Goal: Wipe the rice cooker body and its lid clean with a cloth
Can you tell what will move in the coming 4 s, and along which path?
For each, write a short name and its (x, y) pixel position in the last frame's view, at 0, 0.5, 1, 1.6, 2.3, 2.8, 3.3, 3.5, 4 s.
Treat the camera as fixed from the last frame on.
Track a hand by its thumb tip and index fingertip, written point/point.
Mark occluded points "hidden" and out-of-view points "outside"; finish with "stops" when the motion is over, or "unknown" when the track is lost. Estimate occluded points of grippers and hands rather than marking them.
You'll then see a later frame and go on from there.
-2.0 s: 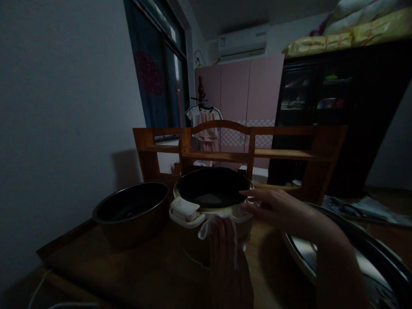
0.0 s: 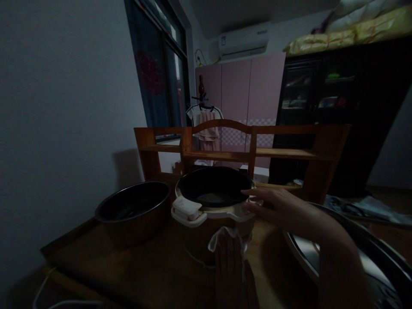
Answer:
white cloth: (227, 238) (226, 237) (219, 234) (216, 229) (216, 229) (216, 230) (221, 235) stops
left hand: (241, 266)/(235, 239) (239, 265)/(232, 238) (251, 265)/(240, 239) (251, 262)/(236, 232) (249, 260)/(238, 236) (249, 263)/(238, 237) (235, 260)/(230, 232) (236, 260)/(230, 233) (234, 262)/(231, 235)

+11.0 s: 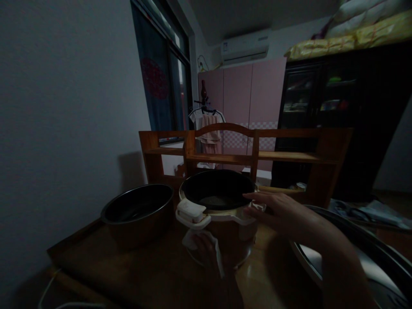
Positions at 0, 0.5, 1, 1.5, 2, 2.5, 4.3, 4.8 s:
white cloth: (202, 244) (214, 235) (196, 240) (214, 236) (214, 232) (197, 236) (181, 238) (179, 217)
left hand: (234, 256)/(221, 238) (240, 258)/(225, 236) (236, 258)/(223, 238) (243, 263)/(232, 238) (242, 260)/(233, 236) (232, 257)/(222, 237) (193, 236)/(190, 229) (181, 234)/(182, 224)

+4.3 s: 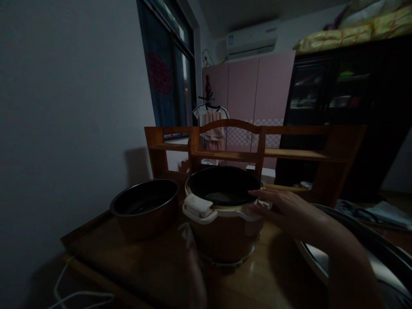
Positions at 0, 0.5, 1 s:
white cloth: (186, 232) (185, 212) hidden
left hand: (198, 230)/(195, 223) (187, 228)/(187, 218) unknown

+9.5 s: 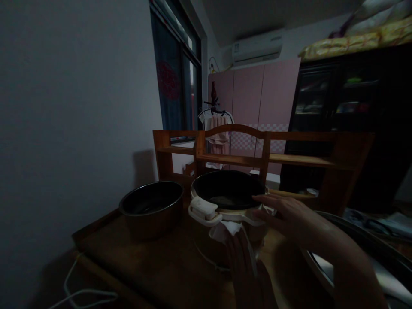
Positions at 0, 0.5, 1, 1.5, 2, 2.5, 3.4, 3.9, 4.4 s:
white cloth: (229, 233) (229, 233) (230, 233) (237, 234) (241, 236) (242, 231) (241, 256) (236, 247) (229, 238)
left hand: (256, 263)/(244, 235) (254, 263)/(244, 239) (255, 264)/(244, 238) (257, 266)/(248, 238) (262, 267)/(252, 238) (252, 260)/(251, 232) (252, 281)/(250, 257) unknown

